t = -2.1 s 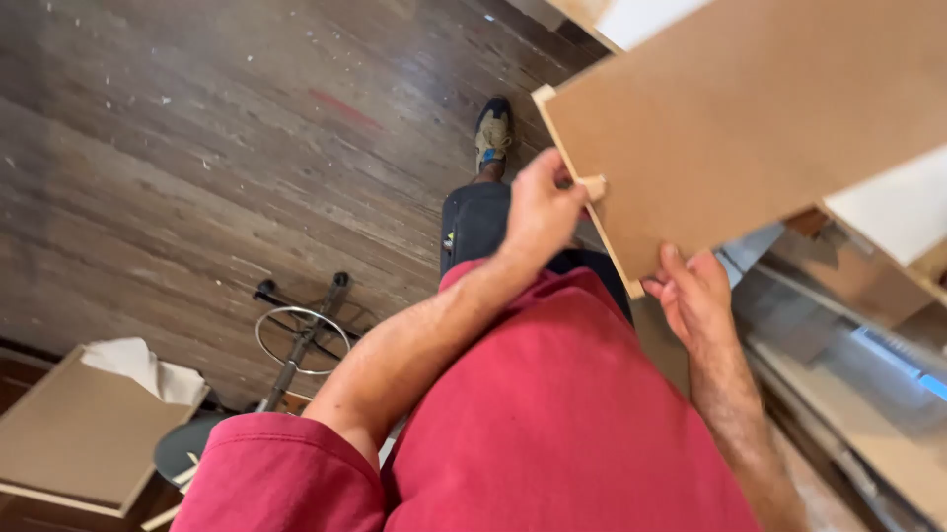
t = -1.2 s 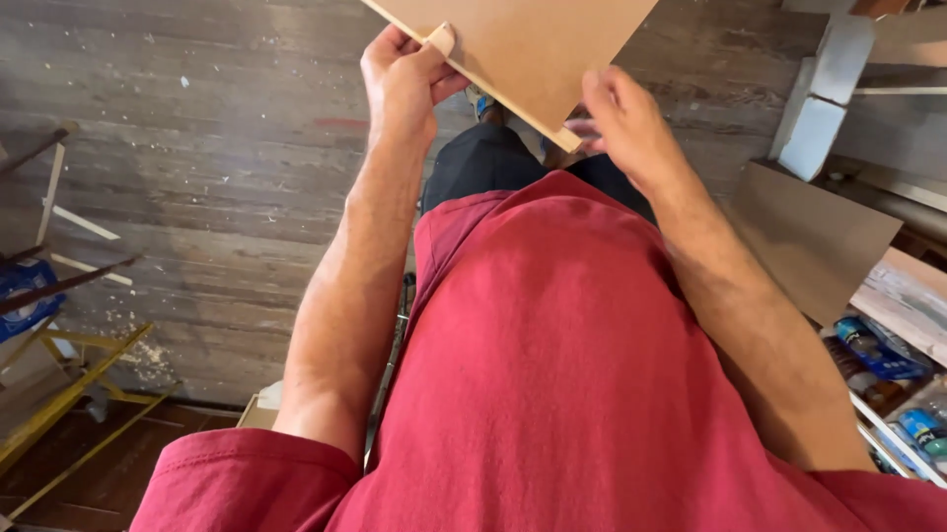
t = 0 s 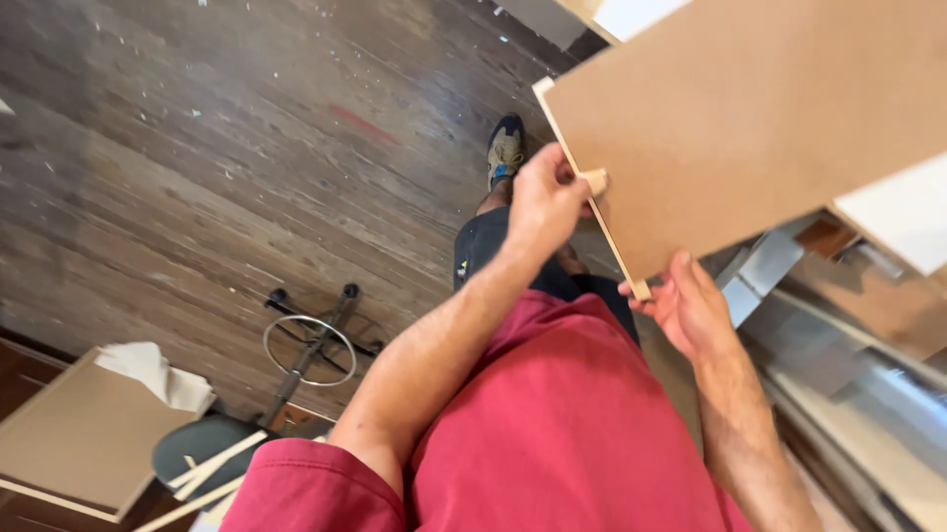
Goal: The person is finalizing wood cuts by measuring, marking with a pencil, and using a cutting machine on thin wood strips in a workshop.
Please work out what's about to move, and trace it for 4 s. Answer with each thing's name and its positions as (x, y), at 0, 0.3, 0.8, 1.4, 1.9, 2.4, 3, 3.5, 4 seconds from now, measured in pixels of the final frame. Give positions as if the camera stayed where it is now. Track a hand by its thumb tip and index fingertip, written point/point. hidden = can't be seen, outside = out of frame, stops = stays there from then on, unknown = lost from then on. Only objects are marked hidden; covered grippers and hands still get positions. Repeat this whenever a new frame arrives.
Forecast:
pencil-marked wood strip: (589, 192) (599, 198) (595, 198) (598, 199) (608, 208) (608, 210) (609, 210) (611, 201) (540, 285)
blue pencil: hidden hidden hidden outside (703, 319) (691, 322) (762, 306) (768, 229) (677, 292)
left hand: (599, 176)/(592, 157) (581, 184)/(588, 162) (582, 185)/(585, 164) (610, 176)/(598, 165) (624, 184)/(611, 172) (627, 188)/(612, 174) (624, 186)/(609, 175) (616, 175)/(600, 165) (514, 277)/(503, 263)
right hand: (681, 257)/(659, 247) (693, 265)/(669, 257) (688, 261)/(657, 258) (905, 510)/(865, 519) (694, 315)/(692, 311) (682, 317)/(679, 311) (754, 301)/(750, 294) (745, 235)/(737, 243) (675, 302)/(653, 304)

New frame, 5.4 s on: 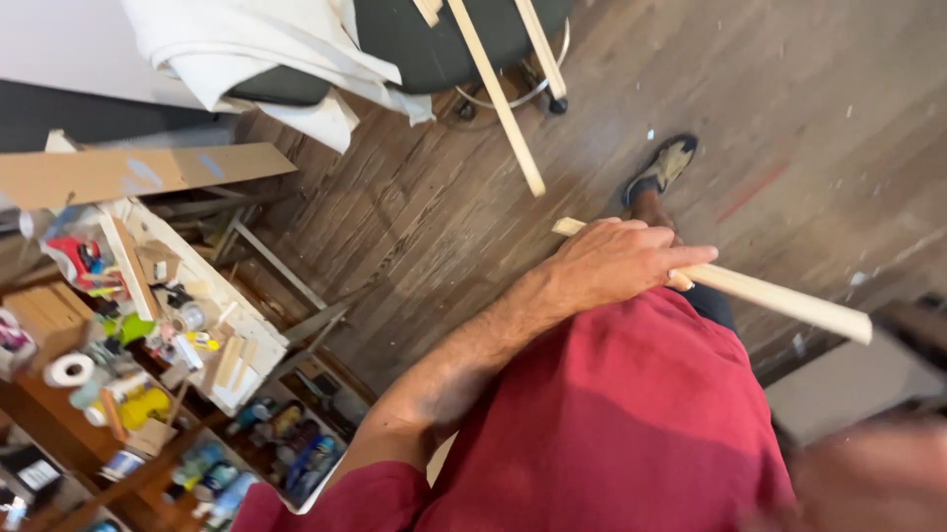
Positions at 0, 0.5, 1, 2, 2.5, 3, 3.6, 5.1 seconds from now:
pencil-marked wood strip: (713, 278) (726, 94) outside outside outside outside outside outside
short wood strip: hidden outside outside outside outside outside outside (400, 4)
left hand: (684, 288)/(716, 255) outside (410, 5)/(397, 6) outside outside outside outside (435, 56)/(421, 45)

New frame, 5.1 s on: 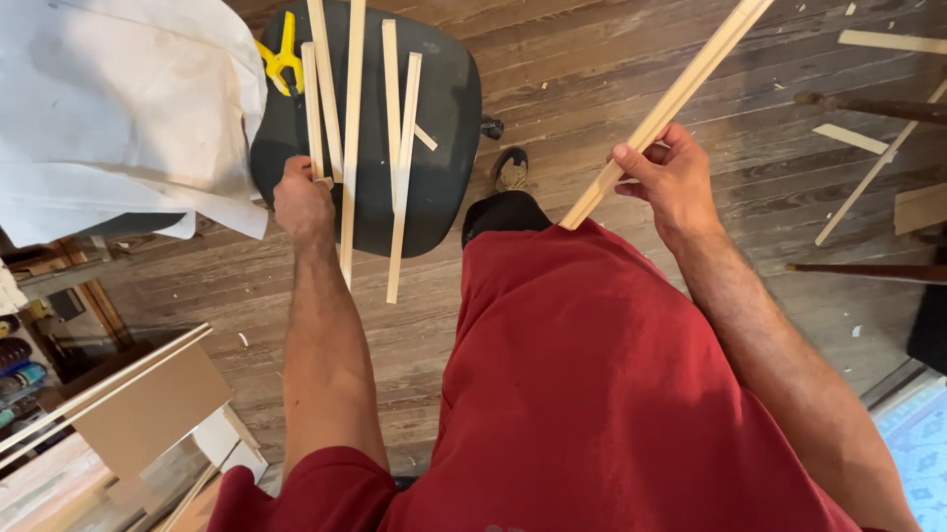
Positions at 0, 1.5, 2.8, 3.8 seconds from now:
pencil-marked wood strip: (673, 103) (379, 134) (379, 134) (386, 108)
short wood strip: (312, 115) (321, 144) stops
mitred wood strip: (392, 96) (392, 96) (392, 96) (391, 66)
long wood strip: (352, 133) (519, 69) (316, 173) outside
left hand: (318, 185)/(311, 166) (464, 190)/(460, 163) (353, 259)/(341, 244) (384, 135)/(377, 113)
right hand: (616, 146)/(639, 143) (509, 153)/(505, 133) (511, 268)/(507, 259) (468, 164)/(465, 167)

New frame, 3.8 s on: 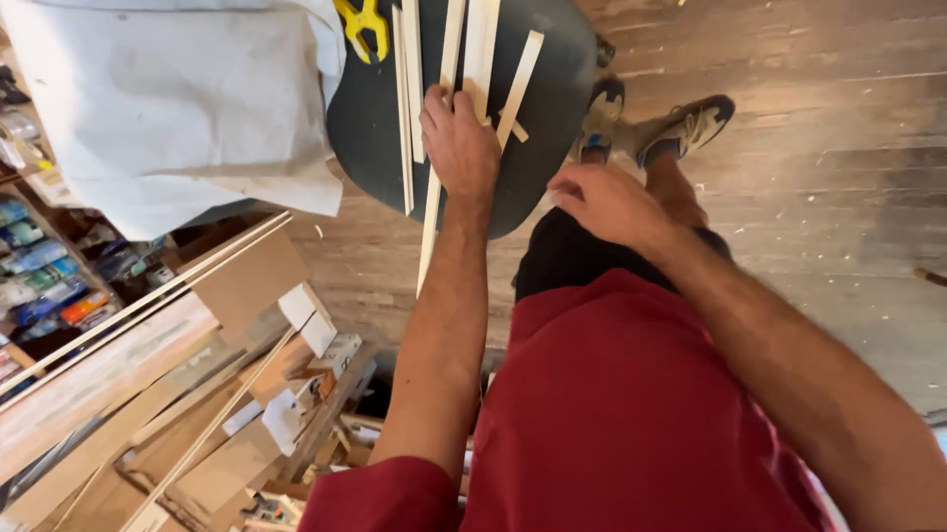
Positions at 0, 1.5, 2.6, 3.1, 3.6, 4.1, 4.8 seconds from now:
pencil-marked wood strip: (476, 66) (459, 148) (476, 121) (542, 148) (638, 180) (655, 268) (627, 264)
mitred wood strip: (490, 59) (522, 118) (518, 127) (568, 134) (660, 186) (650, 250) (612, 240)
small wood offcut: (518, 130) (518, 130) (518, 130) (518, 130) (518, 130) (518, 130) (667, 74)
left hand: (470, 132)/(465, 108) (528, 164)/(510, 150) (538, 137)/(523, 132) (582, 156)/(572, 162) (690, 179)/(676, 167) (689, 236)/(682, 233) (644, 220)/(640, 205)
right hand: (559, 198)/(555, 195) (835, 236)/(824, 225) outside outside outside (736, 139)/(729, 126) (680, 99)/(681, 97)

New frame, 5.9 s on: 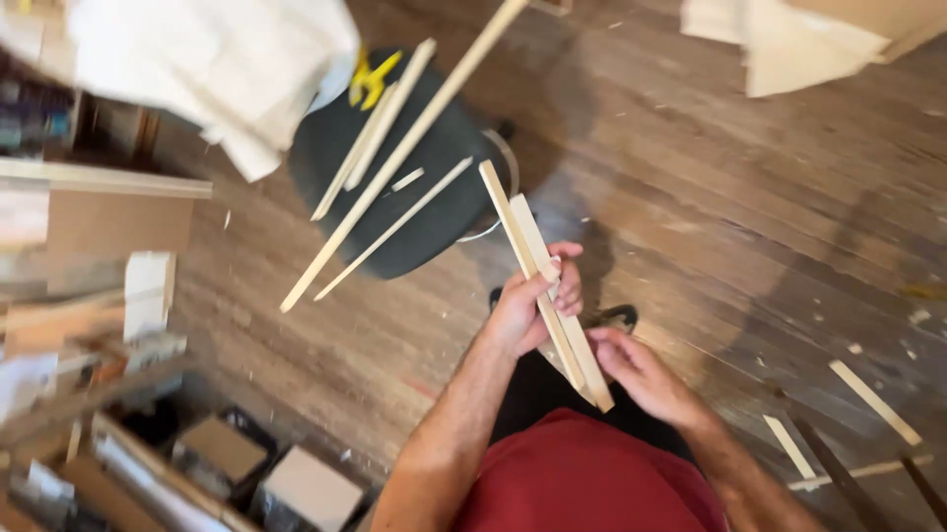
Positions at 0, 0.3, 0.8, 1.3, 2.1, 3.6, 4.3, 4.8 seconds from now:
pencil-marked wood strip: (562, 303) (808, 266) outside outside outside outside outside outside
mitred wood strip: (533, 276) (769, 246) outside outside outside outside outside outside
left hand: (560, 267)/(579, 248) (821, 235)/(863, 204) outside outside outside outside outside outside
right hand: (596, 346)/(583, 333) (803, 325)/(765, 333) outside outside outside outside outside outside

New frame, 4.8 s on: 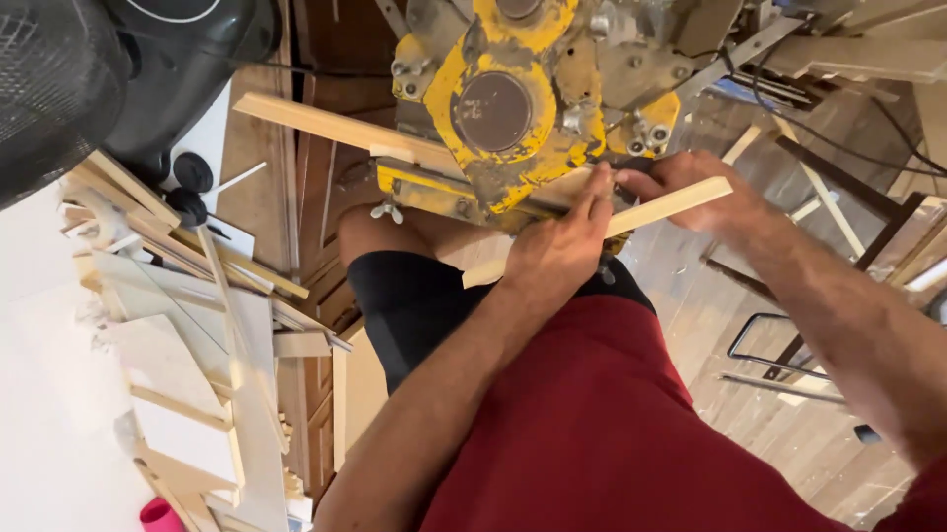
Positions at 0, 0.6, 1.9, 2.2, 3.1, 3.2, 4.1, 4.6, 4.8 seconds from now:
left hand: (590, 225)/(596, 202) (597, 208)/(598, 213) (596, 211)/(592, 208) (595, 215)/(590, 203) (600, 208)/(591, 209) (600, 208)/(591, 209) (589, 219)/(590, 223) stops

